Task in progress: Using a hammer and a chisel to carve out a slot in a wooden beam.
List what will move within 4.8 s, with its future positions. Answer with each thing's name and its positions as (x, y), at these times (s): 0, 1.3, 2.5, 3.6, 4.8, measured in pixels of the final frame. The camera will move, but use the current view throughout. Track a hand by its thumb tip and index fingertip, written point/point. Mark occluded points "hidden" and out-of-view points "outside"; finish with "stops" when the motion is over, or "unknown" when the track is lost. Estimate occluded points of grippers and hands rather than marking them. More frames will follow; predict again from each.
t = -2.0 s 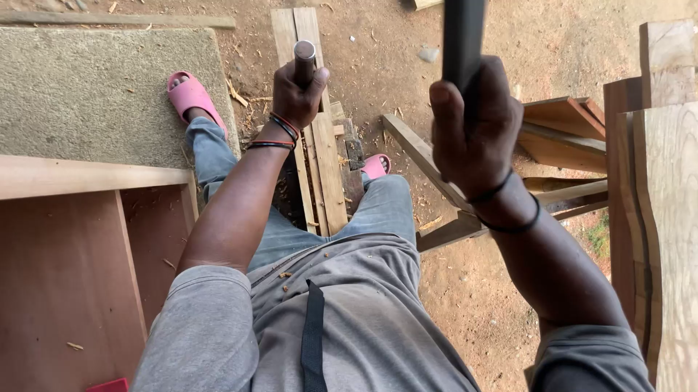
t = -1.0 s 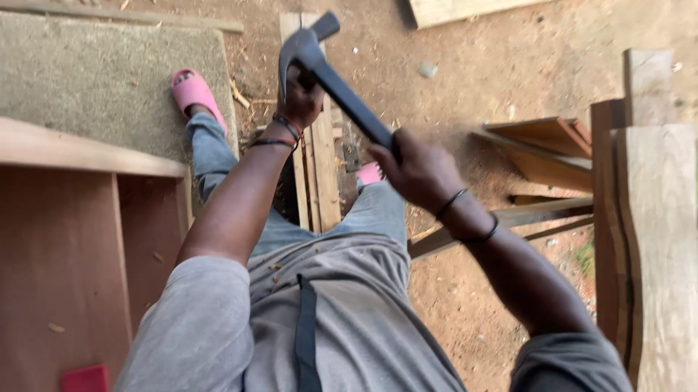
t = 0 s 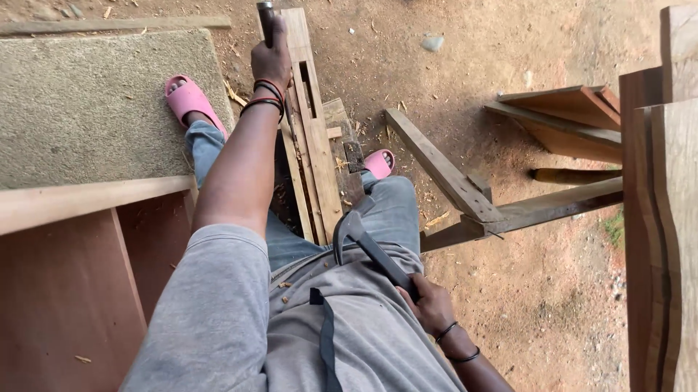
black claw hammer: (376, 254) (388, 246) (388, 244) (618, 110) (317, 98)
metal-capped chisel: (272, 49) (277, 66) (278, 68) (291, 65) (284, 88)
left hand: (277, 19)/(283, 53) (270, 40)/(293, 64) (270, 46)/(294, 73) (315, 60)/(305, 70) (307, 73)/(308, 78)
right hand: (398, 289)/(408, 281) (402, 279)/(414, 278) (402, 278)/(416, 277) (593, 71)/(564, 109) (367, 156)/(394, 149)

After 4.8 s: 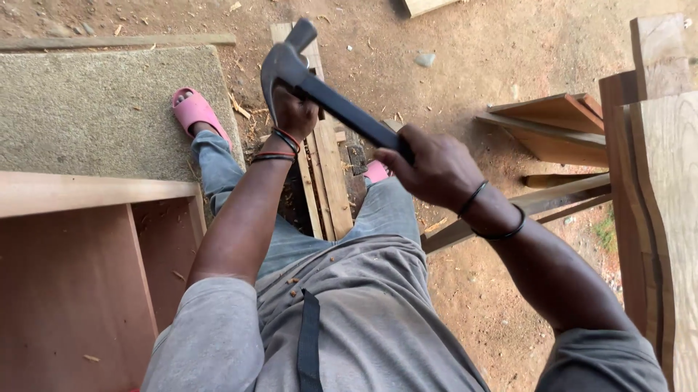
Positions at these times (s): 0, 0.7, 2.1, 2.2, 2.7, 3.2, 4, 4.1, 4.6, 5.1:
black claw hammer: (333, 103) (332, 101) (385, 245) (386, 240) (387, 239) (388, 238) (389, 237) (389, 237) (415, 145) (488, 17)
metal-capped chisel: (297, 96) (296, 93) (291, 81) (293, 71) (288, 59) (291, 63) (291, 62) (290, 63) (300, 56) (301, 62)
left hand: (318, 82)/(318, 87) (315, 84)/(313, 85) (283, 36)/(299, 75) (281, 39)/(297, 74) (282, 47)/(298, 65) (283, 44)/(300, 63) (281, 42)/(298, 62) (281, 43)/(298, 61) (320, 55)/(315, 68) (321, 61)/(314, 72)
right hand: (379, 157)/(404, 151) (371, 155)/(395, 151) (402, 276)/(411, 269) (404, 275)/(414, 270) (403, 273)/(418, 273) (404, 273)/(415, 269) (404, 272)/(415, 268) (404, 271)/(415, 266) (434, 195)/(441, 204) (503, 69)/(475, 56)

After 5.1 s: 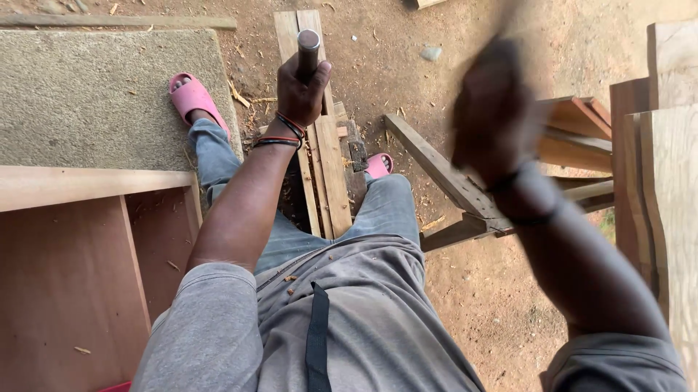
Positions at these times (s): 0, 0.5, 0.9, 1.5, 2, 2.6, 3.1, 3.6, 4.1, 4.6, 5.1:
black claw hammer: (504, 27) (552, 15) (341, 89) (608, 23) (357, 83) (406, 204) (375, 257) (387, 241) stops
metal-capped chisel: (306, 63) (309, 68) (305, 81) (312, 73) (309, 72) (310, 94) (293, 41) (301, 51) (295, 42) stops
left hand: (327, 64)/(319, 73) (330, 72)/(320, 79) (330, 75)/(325, 85) (333, 77)/(322, 82) (330, 77)/(324, 81) (327, 75)/(316, 104) (305, 7)/(307, 46) (291, 23)/(311, 58) (294, 33)/(306, 53) stops
right hand: (517, 82)/(487, 67) (571, 49)/(532, 60) (384, 152)/(406, 143) (520, 73)/(495, 67) (386, 154)/(412, 150) (419, 255)/(429, 257) (401, 291)/(412, 283) (402, 278)/(414, 276) stops

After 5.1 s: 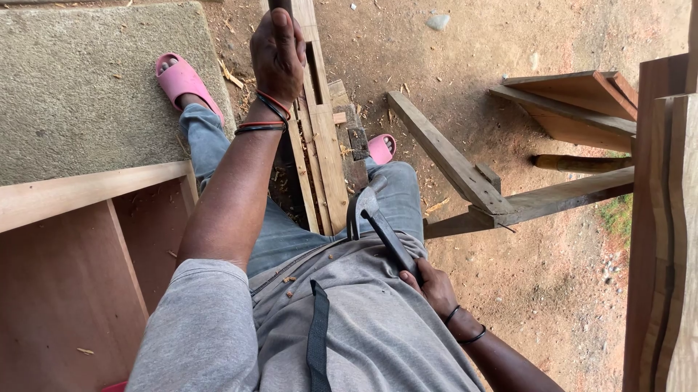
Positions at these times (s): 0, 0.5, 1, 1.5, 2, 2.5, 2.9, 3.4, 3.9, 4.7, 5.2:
black claw hammer: (387, 234) (387, 234) (386, 233) (386, 233) (386, 232) (404, 167) (691, 17) (398, 14) (333, 87) (326, 102) (350, 106)
metal-capped chisel: (284, 34) (286, 35) (285, 37) (286, 38) (286, 39) (291, 37) (291, 48) (293, 49) (291, 67) (285, 84) (299, 90)
left hand: (279, 20)/(296, 41) (281, 21)/(297, 41) (280, 19)/(296, 38) (281, 20)/(298, 40) (282, 21)/(298, 42) (316, 30)/(310, 32) (316, 41)/(308, 43) (315, 43)/(309, 37) (316, 60)/(312, 56) (314, 57)/(308, 61) (317, 77)/(316, 74)
right hand: (402, 273)/(414, 272) (401, 273)/(413, 272) (401, 273)/(414, 272) (401, 272)/(414, 272) (401, 272)/(414, 271) (426, 217)/(433, 221) (657, 50)/(589, 56) (436, 111)/(454, 107) (381, 150)/(407, 138) (375, 161)/(404, 152) (389, 175)/(414, 173)

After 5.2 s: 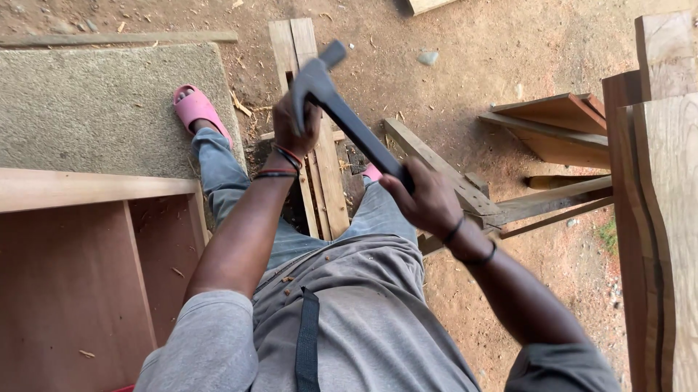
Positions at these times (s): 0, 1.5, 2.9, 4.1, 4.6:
black claw hammer: (347, 122) (377, 248) (384, 249) (384, 245) (615, 140)
metal-capped chisel: (302, 111) (270, 56) (288, 63) (298, 62) (306, 69)
left hand: (318, 99)/(317, 97) (281, 35)/(284, 59) (291, 49)/(301, 61) (319, 52)/(315, 47) (325, 64)/(317, 73)
right hand: (383, 181)/(406, 180) (400, 288)/(414, 288) (401, 284)/(415, 283) (401, 281)/(414, 281) (555, 133)/(559, 135)

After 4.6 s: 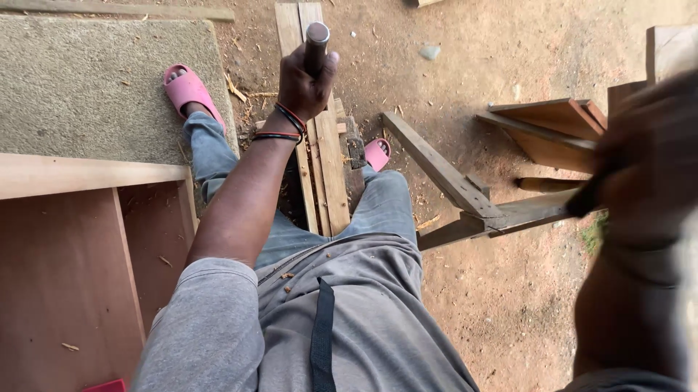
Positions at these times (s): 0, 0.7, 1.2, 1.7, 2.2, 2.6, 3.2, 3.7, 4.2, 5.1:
black claw hammer: (633, 152) (372, 66) (420, 54) (612, 11) (343, 87) (352, 84) (397, 178) (374, 244) (379, 238) (381, 236)
metal-capped chisel: (314, 57) (317, 62) (316, 59) (315, 62) (314, 65) (311, 72) (308, 120) (300, 35) (299, 45) (294, 45)
left hand: (335, 53)/(326, 61) (335, 56)/(328, 56) (336, 55)/(328, 58) (338, 61)/(328, 68) (333, 65)/(325, 54) (335, 66)/(327, 68) (325, 100)/(315, 113) (310, 11)/(308, 31) (292, 8)/(307, 50) (294, 26)/(305, 46)
right hand: (571, 141)/(573, 143) (411, 144)/(436, 140) (425, 115)/(445, 115) (609, 52)/(559, 72) (387, 160)/(412, 151) (384, 149)/(410, 149) (415, 237)/(431, 242) (399, 279)/(410, 276) (399, 278)/(409, 272) (398, 273)/(408, 273)

